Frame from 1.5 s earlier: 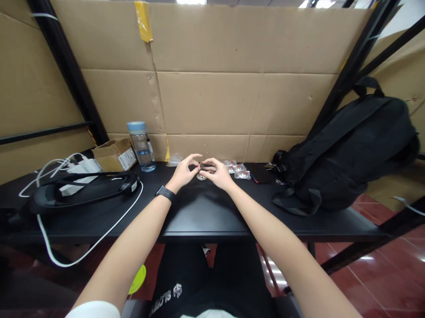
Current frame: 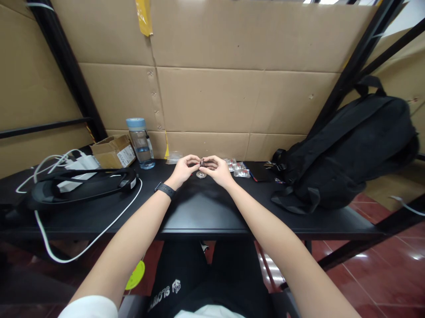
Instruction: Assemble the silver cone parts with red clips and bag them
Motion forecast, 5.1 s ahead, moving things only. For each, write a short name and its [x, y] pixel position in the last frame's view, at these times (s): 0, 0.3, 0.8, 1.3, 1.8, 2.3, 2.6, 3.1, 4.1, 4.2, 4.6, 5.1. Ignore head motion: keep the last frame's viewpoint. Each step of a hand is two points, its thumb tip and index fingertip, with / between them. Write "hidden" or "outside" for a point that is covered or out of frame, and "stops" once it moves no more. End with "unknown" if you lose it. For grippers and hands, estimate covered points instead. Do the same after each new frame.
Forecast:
silver cone part: [202, 163] [202, 164] [201, 165] [205, 170] [204, 166] [207, 171] [212, 180] [210, 191] [210, 191] [210, 191] [210, 191] hidden
silver cone part: [201, 174] [201, 174] [201, 174] [201, 174] [201, 174] [201, 174] [201, 174] [201, 174] [202, 176] [201, 174] [200, 186] [196, 189]
left hand: [203, 165]/[200, 162] [202, 165]/[199, 159] [202, 167]/[197, 163] [203, 171]/[201, 166] [204, 170]/[201, 164] [205, 174]/[205, 171] [196, 172]/[198, 169] [203, 176]/[204, 172] [204, 178]/[203, 163] [202, 178]/[202, 161] [196, 175]/[198, 165] [190, 175]/[191, 176]
right hand: [200, 169]/[205, 162] [200, 171]/[204, 163] [200, 171]/[204, 165] [205, 165]/[205, 174] [204, 168]/[206, 173] [207, 168]/[208, 171] [212, 175]/[212, 177] [212, 170]/[211, 172] [213, 171]/[211, 170] [213, 171]/[211, 170] [211, 174]/[208, 174] [197, 192]/[194, 190]

